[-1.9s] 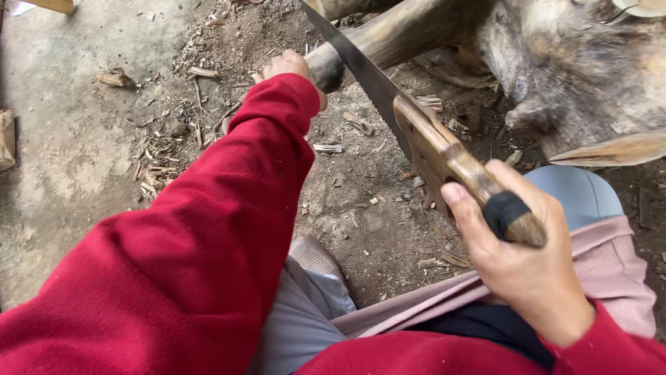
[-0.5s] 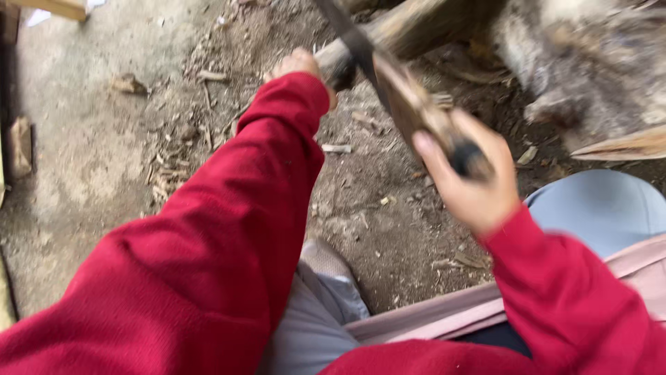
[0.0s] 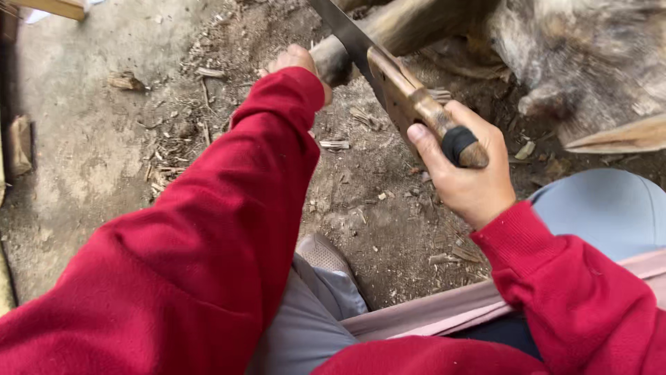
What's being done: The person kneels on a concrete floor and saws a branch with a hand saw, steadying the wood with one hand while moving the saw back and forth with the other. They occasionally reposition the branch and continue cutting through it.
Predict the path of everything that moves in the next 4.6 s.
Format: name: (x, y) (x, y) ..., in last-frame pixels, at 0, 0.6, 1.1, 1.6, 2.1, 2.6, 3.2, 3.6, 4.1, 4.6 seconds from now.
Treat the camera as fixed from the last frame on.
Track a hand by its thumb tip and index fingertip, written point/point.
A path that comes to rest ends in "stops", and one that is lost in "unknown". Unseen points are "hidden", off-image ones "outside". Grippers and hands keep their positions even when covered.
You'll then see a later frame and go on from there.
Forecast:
hand saw with wooden handle: (385, 75) (390, 88) (389, 77) (375, 60) (370, 50) (359, 34) (365, 34) (422, 68) (444, 74) (441, 59)
left hand: (320, 94)/(290, 58) (321, 97)/(294, 66) (322, 83)/(296, 55) (323, 95)/(295, 61) (324, 99)/(293, 62) (331, 98)/(297, 60) (328, 92)/(295, 56) (334, 92)/(296, 57) (341, 89)/(298, 56) (345, 83)/(301, 57)
right hand: (415, 140)/(418, 130) (423, 157)/(432, 153) (415, 143)/(430, 151) (402, 116)/(414, 122) (411, 113)/(427, 123) (390, 76)/(396, 80) (387, 77)/(393, 81) (514, 51)/(509, 91) (524, 52)/(539, 113) (515, 26)/(536, 83)

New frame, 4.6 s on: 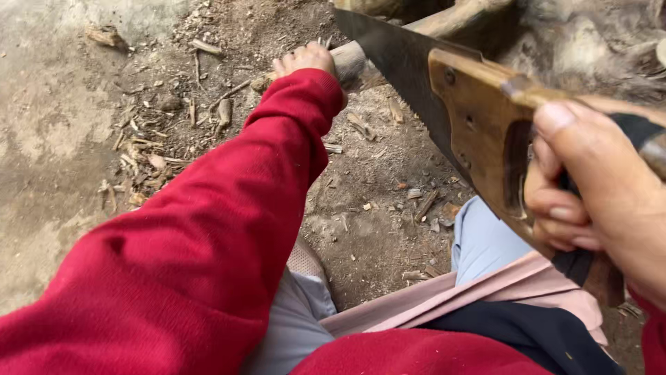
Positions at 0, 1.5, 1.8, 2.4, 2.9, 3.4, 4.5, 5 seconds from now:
hand saw with wooden handle: (463, 109) (383, 32) (382, 29) (417, 62) (453, 92) (479, 105) (464, 99) (436, 86)
left hand: (350, 96)/(310, 61) (342, 101)/(311, 56) (336, 48)/(314, 66) (314, 64)/(308, 86) (308, 54)/(304, 67) (295, 46)/(292, 50) (291, 46)/(287, 46) (289, 46)/(285, 45)
right hand: (536, 98)/(543, 151) (407, 33)/(425, 8) (410, 46)/(426, 15) (471, 90)/(486, 42) (501, 120)/(520, 79) (521, 137)/(537, 91) (535, 141)/(553, 74) (490, 143)/(502, 88)

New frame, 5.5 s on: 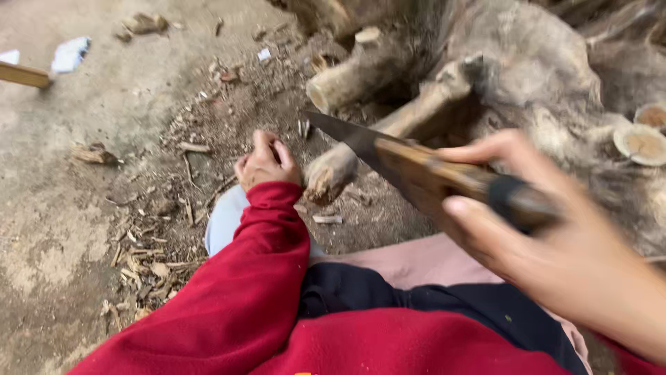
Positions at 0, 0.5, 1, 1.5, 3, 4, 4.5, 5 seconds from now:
hand saw with wooden handle: (411, 172) (396, 174) (377, 158) (380, 158) (435, 205) (457, 239) (466, 253) (450, 244)
right hand: (474, 222)/(469, 185) (447, 233)/(450, 200) (423, 213)/(431, 183) (414, 201)/(419, 167) (488, 256)/(492, 214) (507, 298)/(519, 256) (519, 325)/(537, 284) (500, 315)/(508, 274)

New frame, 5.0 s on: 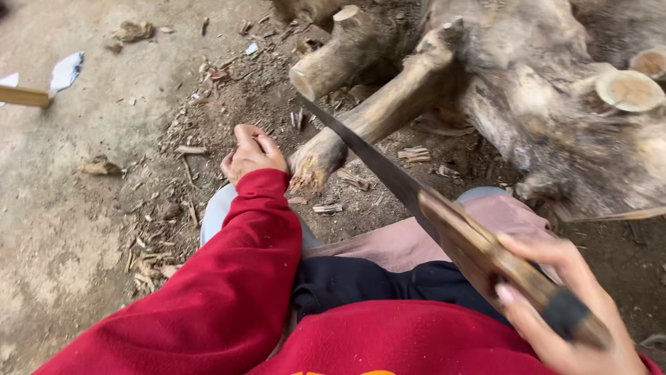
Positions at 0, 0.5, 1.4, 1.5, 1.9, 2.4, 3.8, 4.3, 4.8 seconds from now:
hand saw with wooden handle: (442, 219) (384, 166) (405, 171) (366, 140) (433, 180) (412, 165) (360, 130) (439, 218) (434, 220)
left hand: (260, 136)/(257, 131) (335, 156)/(294, 145) (326, 171)/(282, 144) (325, 171)/(289, 149) (334, 169)/(289, 144) (334, 165)/(294, 143) (322, 169)/(292, 148) (301, 165)/(280, 156) (302, 165)/(284, 153)
right hand: (498, 286)/(504, 243) (424, 213)/(424, 170) (449, 216)/(448, 174) (392, 167)/(390, 126) (504, 232)/(502, 182) (464, 210)/(453, 163) (394, 166)/(393, 135) (478, 279)/(485, 238) (478, 277)/(490, 240)

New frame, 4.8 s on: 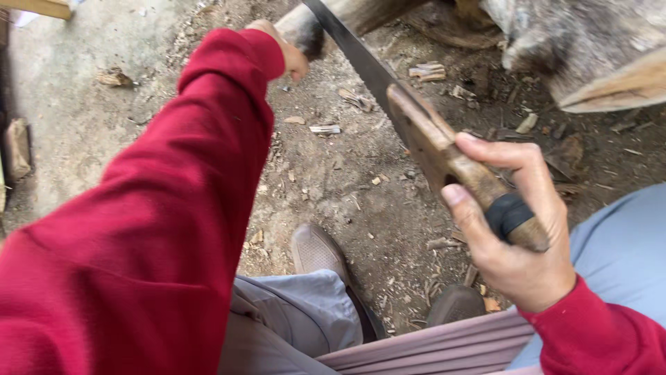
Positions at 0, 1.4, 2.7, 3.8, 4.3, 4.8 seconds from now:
hand saw with wooden handle: (408, 115) (356, 21) (411, 79) (424, 93) (433, 92) (440, 100)
left hand: (298, 79)/(280, 65) (296, 80)/(281, 74) (307, 77)/(282, 58) (310, 72)/(282, 50) (309, 78)/(285, 58) (308, 73)/(279, 52)
right hand: (452, 185)/(474, 140) (387, 81)/(398, 29) (465, 160)/(478, 98) (483, 172)/(501, 110) (471, 163)/(486, 92) (489, 184)/(505, 113)

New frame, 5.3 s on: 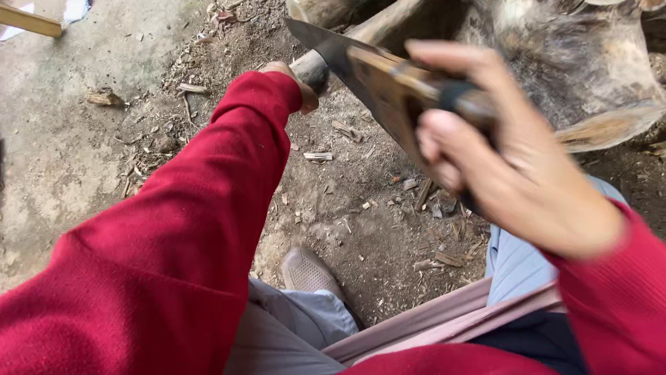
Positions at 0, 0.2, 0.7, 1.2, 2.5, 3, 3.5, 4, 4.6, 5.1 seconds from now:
hand saw with wooden handle: (377, 81) (366, 60) (393, 48) (400, 46) (370, 64) (331, 18) (345, 7) (354, 2) outside outside
left hand: (305, 112)/(286, 93) (302, 110)/(282, 94) (305, 109)/(287, 92) (306, 107)/(289, 93) (318, 119)/(293, 97) (307, 100)/(286, 82) (314, 100)/(283, 74) (317, 98)/(289, 81) (313, 107)/(283, 86) (310, 108)/(277, 85)
right hand: (444, 143)/(440, 83) (411, 75)/(416, 43) (417, 4)/(414, 17) (422, 35)/(440, 48) (403, 62)/(411, 48) outside outside outside outside outside

